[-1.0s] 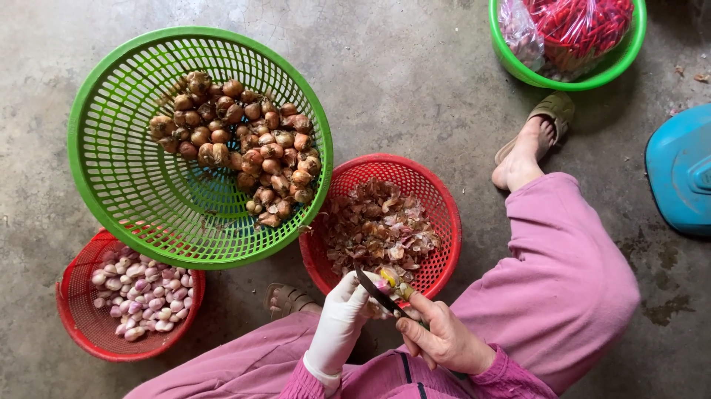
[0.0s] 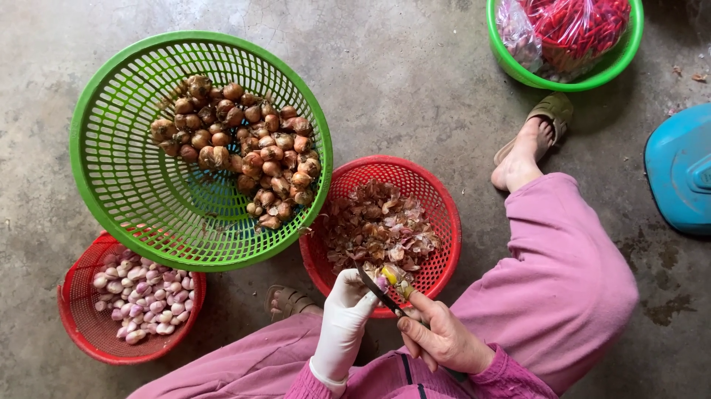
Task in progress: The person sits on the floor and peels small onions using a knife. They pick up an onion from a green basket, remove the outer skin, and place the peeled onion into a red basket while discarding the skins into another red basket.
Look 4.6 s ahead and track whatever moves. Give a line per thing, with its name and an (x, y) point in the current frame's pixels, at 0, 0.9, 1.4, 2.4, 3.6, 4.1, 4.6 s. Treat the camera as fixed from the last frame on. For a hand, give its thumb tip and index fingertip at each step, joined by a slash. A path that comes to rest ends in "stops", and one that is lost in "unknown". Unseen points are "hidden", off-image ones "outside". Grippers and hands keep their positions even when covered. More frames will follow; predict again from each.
small knife with green handle: (396, 308) (405, 308) (413, 304) (417, 317) (440, 292) (427, 289) (399, 308)
small pale brown onion: hidden hidden hidden hidden hidden (252, 202) (381, 278)
left hand: (379, 290)/(372, 279) (369, 289)/(376, 275) (377, 291)/(378, 279) (364, 287)/(371, 277) (253, 220)/(253, 217) (258, 205)/(250, 197) (374, 290)/(374, 273)
right hand: (403, 324)/(388, 287) (407, 318)/(388, 303) (410, 310)/(393, 283) (411, 312)/(390, 305) (447, 314)/(431, 275) (428, 297)/(415, 270) (402, 319)/(385, 293)

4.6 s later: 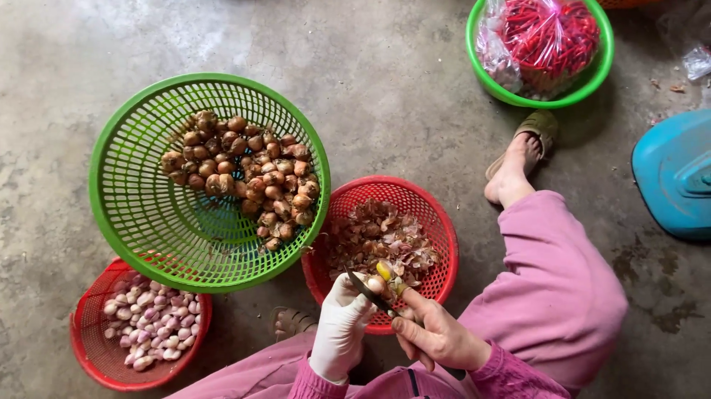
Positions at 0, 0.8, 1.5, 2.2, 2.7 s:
small knife with green handle: (393, 315) (402, 318) (424, 312) (391, 309) (396, 309)
small pale brown onion: (374, 285) (365, 288) (356, 276) (364, 286) (368, 285)
left hand: (367, 297)/(367, 281) (372, 311)/(377, 289) (356, 286)/(350, 267) (373, 296)/(365, 282) (373, 295)/(366, 281)
right hand: (396, 324)/(380, 301) (404, 320)/(384, 300) (419, 300)/(405, 274) (393, 322)/(379, 300) (398, 318)/(381, 285)

